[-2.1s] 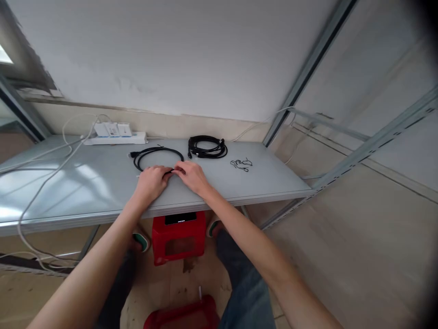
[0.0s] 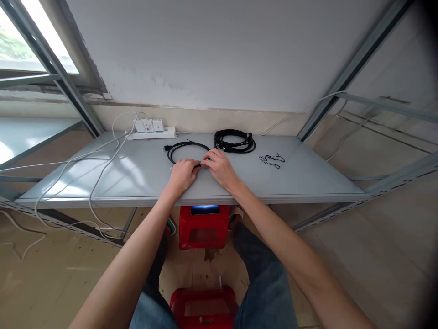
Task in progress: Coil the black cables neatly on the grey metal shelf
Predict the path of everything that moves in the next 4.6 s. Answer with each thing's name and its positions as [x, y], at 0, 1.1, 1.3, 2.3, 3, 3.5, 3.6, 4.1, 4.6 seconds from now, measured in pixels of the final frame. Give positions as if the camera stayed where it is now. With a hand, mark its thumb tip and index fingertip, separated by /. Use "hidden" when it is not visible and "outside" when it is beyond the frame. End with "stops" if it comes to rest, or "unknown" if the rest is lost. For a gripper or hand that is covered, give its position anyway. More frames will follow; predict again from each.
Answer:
right hand: [204, 162]/[198, 167] [204, 164]/[206, 167] [202, 167]/[204, 170] [202, 165]/[206, 170] [226, 149]/[227, 156] [214, 164]/[209, 160] [210, 167]/[205, 161] [208, 165]/[203, 163] [207, 167]/[201, 167]

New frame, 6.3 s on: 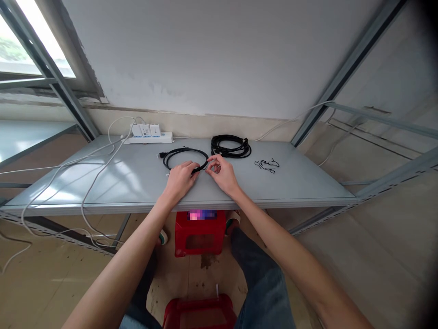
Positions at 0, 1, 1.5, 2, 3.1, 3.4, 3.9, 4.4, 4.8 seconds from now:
coiled black cable: [185, 161] [184, 161] [185, 164] [157, 157] stops
coiled black cable: [231, 144] [231, 144] [231, 144] [231, 144] [232, 139] [231, 135] [230, 132] [243, 117] [241, 116]
left hand: [197, 172]/[200, 168] [200, 167]/[199, 169] [203, 174]/[191, 181] [161, 175]/[162, 167] [160, 171]/[160, 169] stops
right hand: [206, 170]/[207, 163] [204, 173]/[208, 168] [228, 165]/[225, 159] [224, 152]/[220, 143] [223, 140]/[225, 144] [227, 136]/[228, 142] [229, 134]/[229, 140] [250, 124]/[244, 132] [249, 122]/[243, 129]

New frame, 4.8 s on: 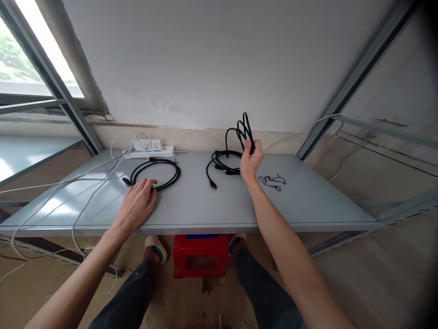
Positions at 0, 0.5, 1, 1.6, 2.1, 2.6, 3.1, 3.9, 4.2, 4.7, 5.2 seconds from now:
coiled black cable: [242, 133] [229, 159] [229, 159] [230, 153] [249, 125] [234, 97] [183, 182] [191, 193] [191, 193] [191, 193] [192, 187]
left hand: [155, 190]/[158, 185] [155, 190]/[158, 184] [154, 190]/[159, 186] [153, 191]/[158, 186] [153, 191]/[158, 187] [153, 191]/[158, 186] [153, 191]/[158, 186] [154, 191]/[159, 183] [155, 191]/[160, 183] [161, 193]/[169, 187] [212, 209]/[206, 207]
right hand: [250, 139]/[244, 145] [216, 163]/[220, 164] [209, 158]/[211, 159] [223, 148]/[224, 148] [253, 98]/[248, 112] [245, 65]/[237, 98] [189, 199]/[192, 196] [223, 179]/[221, 183] [220, 179]/[220, 177] [227, 175]/[222, 172] [228, 176]/[221, 172]

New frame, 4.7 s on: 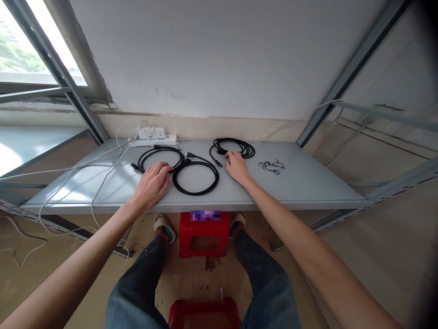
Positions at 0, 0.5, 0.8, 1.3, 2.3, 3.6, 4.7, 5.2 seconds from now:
coiled black cable: [196, 176] [197, 172] [199, 169] [198, 167] [204, 172] [196, 171] [195, 172] [192, 169]
left hand: [169, 175]/[175, 170] [216, 189]/[209, 188] [214, 183]/[208, 182] [216, 177]/[206, 180] [218, 187]/[211, 187] [191, 191]/[198, 188] [204, 190]/[208, 186] [203, 176]/[197, 182]

